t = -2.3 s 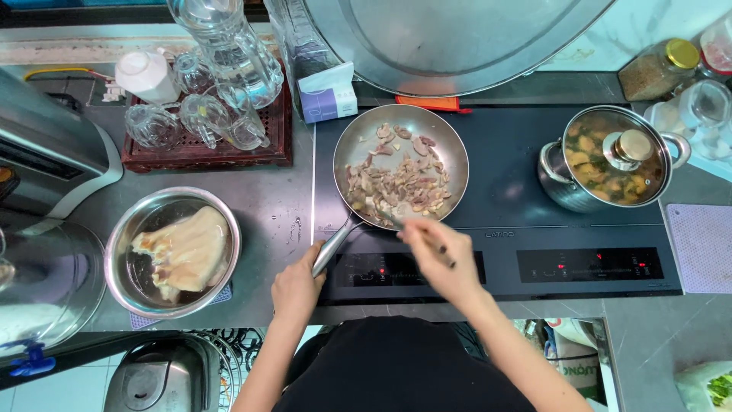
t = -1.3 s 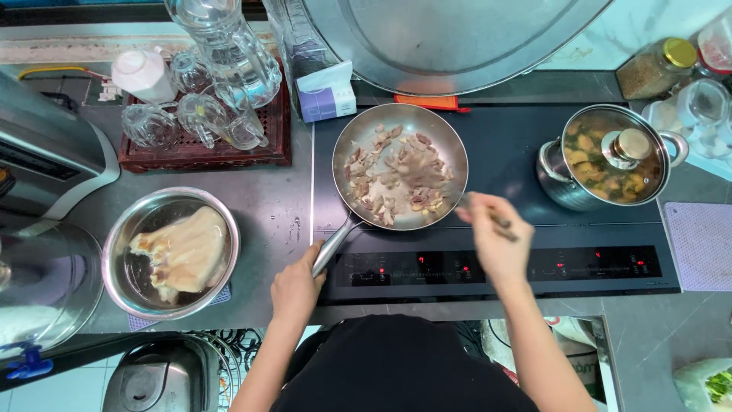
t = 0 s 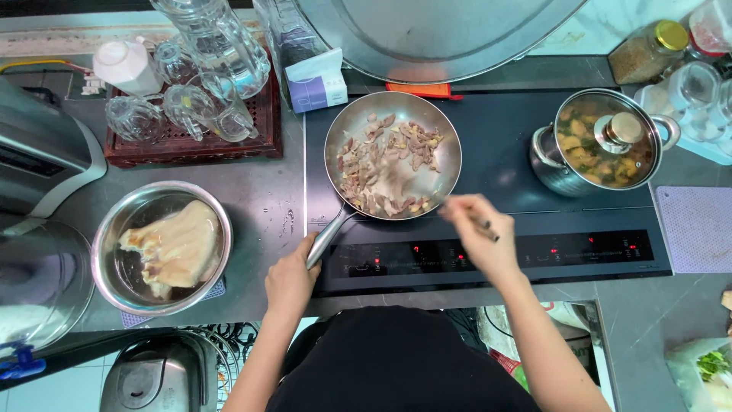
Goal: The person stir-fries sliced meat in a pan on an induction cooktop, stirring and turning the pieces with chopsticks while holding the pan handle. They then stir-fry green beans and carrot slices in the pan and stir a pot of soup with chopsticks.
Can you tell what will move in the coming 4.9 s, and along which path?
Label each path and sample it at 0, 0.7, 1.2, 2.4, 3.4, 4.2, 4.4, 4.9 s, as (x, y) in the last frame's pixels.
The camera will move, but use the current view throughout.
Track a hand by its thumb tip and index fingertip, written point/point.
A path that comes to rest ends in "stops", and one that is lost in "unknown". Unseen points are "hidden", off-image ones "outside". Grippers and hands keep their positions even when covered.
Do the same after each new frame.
metal chopsticks with wooden handles: (448, 211) (414, 217) (416, 169) (422, 197) (464, 205) (450, 192) (422, 225) (495, 221)
right hand: (455, 206)/(451, 204) (419, 226)/(413, 217) (415, 175)/(411, 165) (429, 205)/(426, 198) (475, 182)/(472, 196) (457, 197)/(457, 188) (428, 222)/(425, 216) (530, 219)/(521, 223)

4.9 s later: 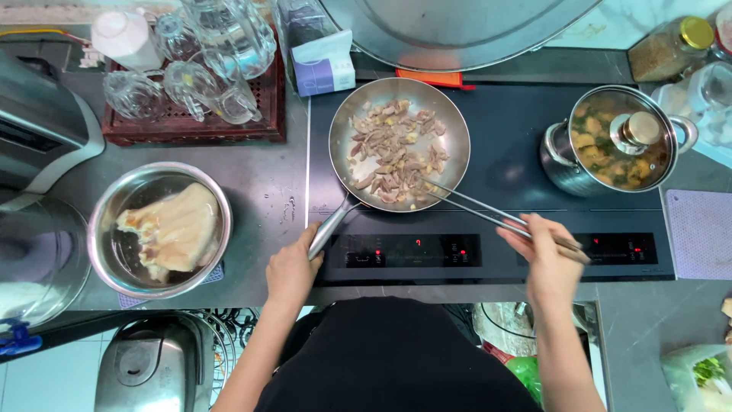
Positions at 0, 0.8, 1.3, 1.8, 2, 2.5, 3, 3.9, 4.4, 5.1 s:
metal chopsticks with wooden handles: (501, 219) (470, 214) (502, 254) (486, 212) (491, 226) (468, 170) (422, 217) (407, 196) (457, 186) (395, 190)
right hand: (538, 219)/(528, 222) (490, 223)/(487, 213) (525, 273)/(524, 261) (524, 232)/(519, 223) (515, 229)/(509, 224) (490, 172)/(486, 172) (427, 217)/(424, 211) (411, 192)/(410, 190) (464, 191)/(465, 182) (418, 185)/(415, 187)

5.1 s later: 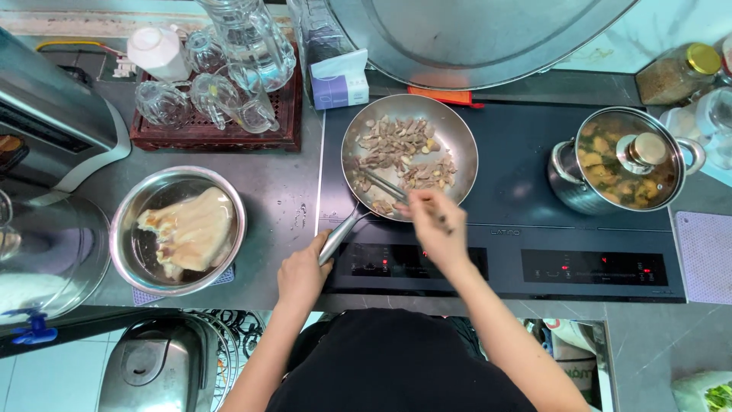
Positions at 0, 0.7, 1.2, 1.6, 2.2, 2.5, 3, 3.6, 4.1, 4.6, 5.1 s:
metal chopsticks with wooden handles: (403, 197) (444, 194) (489, 192) (402, 218) (416, 188) (438, 171) (438, 191) (481, 196) (486, 193) (440, 201) (418, 215)
sliced meat pieces: (401, 159) (401, 171) (403, 168) (401, 169) (396, 169) (394, 173) (403, 169) (421, 163) (426, 163) (410, 158) (395, 167)
left hand: (331, 263)/(329, 231) (331, 265)/(330, 231) (331, 264)/(328, 232) (334, 266)/(330, 232) (336, 269)/(331, 234) (335, 269)/(331, 235) (334, 263)/(330, 229) (336, 260)/(329, 226) (340, 259)/(334, 227) (345, 246)/(325, 212) (361, 209)/(362, 178)
right hand: (425, 193)/(422, 195) (452, 202)/(448, 193) (498, 201)/(497, 195) (409, 231)/(408, 219) (428, 193)/(424, 185) (435, 182)/(434, 177) (449, 191)/(444, 181) (483, 196)/(483, 185) (488, 198)/(486, 188) (447, 222)/(448, 210) (462, 233)/(453, 203)

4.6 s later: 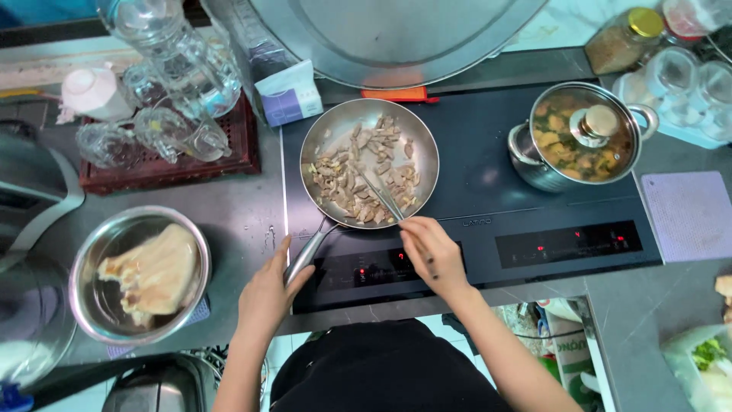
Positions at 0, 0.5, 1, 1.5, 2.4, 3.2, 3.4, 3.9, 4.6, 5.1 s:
metal chopsticks with wooden handles: (397, 214) (374, 235) stops
steel seasoning shaker: hidden hidden hidden outside (484, 244) (342, 257) (337, 258) (359, 161) (377, 127) (409, 188)
sliced meat pieces: (363, 174) (350, 193) stops
left hand: (310, 270)/(288, 237) (318, 232)/(316, 200) outside outside (468, 260)/(473, 200) (354, 281)/(338, 221) (353, 287)/(334, 225) (286, 279)/(265, 242) (276, 282)/(259, 254) (274, 279)/(261, 252)
right hand: (406, 234)/(405, 222) (427, 242)/(412, 213) outside outside (482, 291)/(520, 221) (337, 292)/(341, 224) (328, 298)/(332, 226) (374, 178)/(336, 154) (383, 146)/(355, 116) (418, 198)/(391, 167)

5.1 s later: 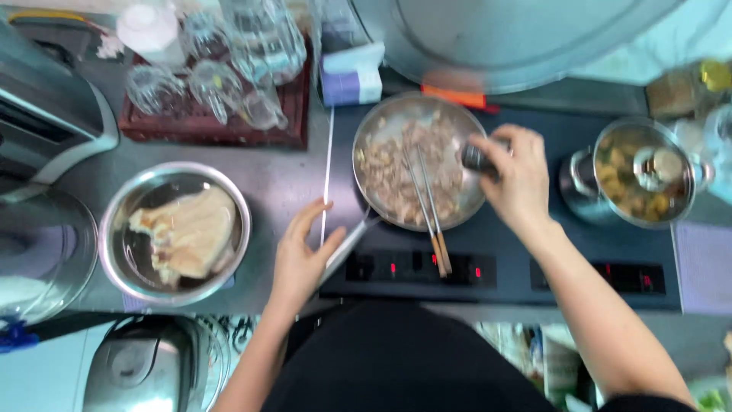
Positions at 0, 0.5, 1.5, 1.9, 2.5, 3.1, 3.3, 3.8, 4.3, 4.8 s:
steel seasoning shaker: (486, 157) (486, 149) (477, 168) (462, 216) (458, 249) (487, 164) (517, 141) (509, 144) (502, 147) (555, 209)
left hand: (340, 227)/(327, 200) (341, 233)/(329, 205) (385, 227)/(366, 185) (459, 250)/(450, 188) (451, 288)/(462, 218) (399, 241)/(370, 164) (354, 219)/(318, 157) (359, 220)/(335, 168) (377, 223)/(358, 172) (552, 246)/(540, 171)
right hand: (489, 169)/(475, 133) (489, 171)/(477, 135) (454, 192)/(482, 142) (451, 248)/(469, 187) (487, 275)/(432, 223) (471, 187)/(490, 145) (492, 160)/(523, 117) (490, 166)/(512, 123) (486, 166)/(509, 127) (574, 240)/(550, 188)

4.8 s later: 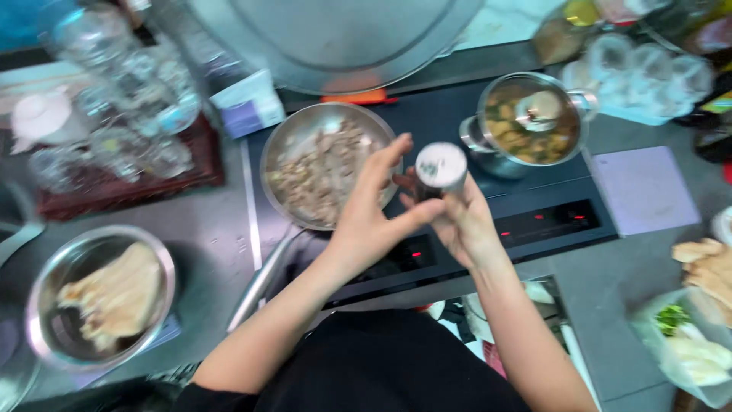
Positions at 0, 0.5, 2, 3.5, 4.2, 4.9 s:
metal chopsticks with wooden handles: (341, 197) (341, 197) (341, 197) (332, 184) (373, 127) (379, 162)
steel seasoning shaker: (439, 172) (659, 179) hidden hidden hidden hidden
sliced meat pieces: (323, 172) (323, 172) (323, 172) (334, 138) (344, 111) (345, 124)
left hand: (431, 207)/(404, 140) (697, 206)/(658, 150) (560, 174)/(556, 157) (278, 253)/(264, 230) (262, 252)/(241, 230) (248, 251)/(229, 228)
right hand: (453, 196)/(437, 153) (606, 187)/(695, 178) outside (331, 193)/(323, 181) (372, 147)/(366, 133) (376, 173)/(370, 161)

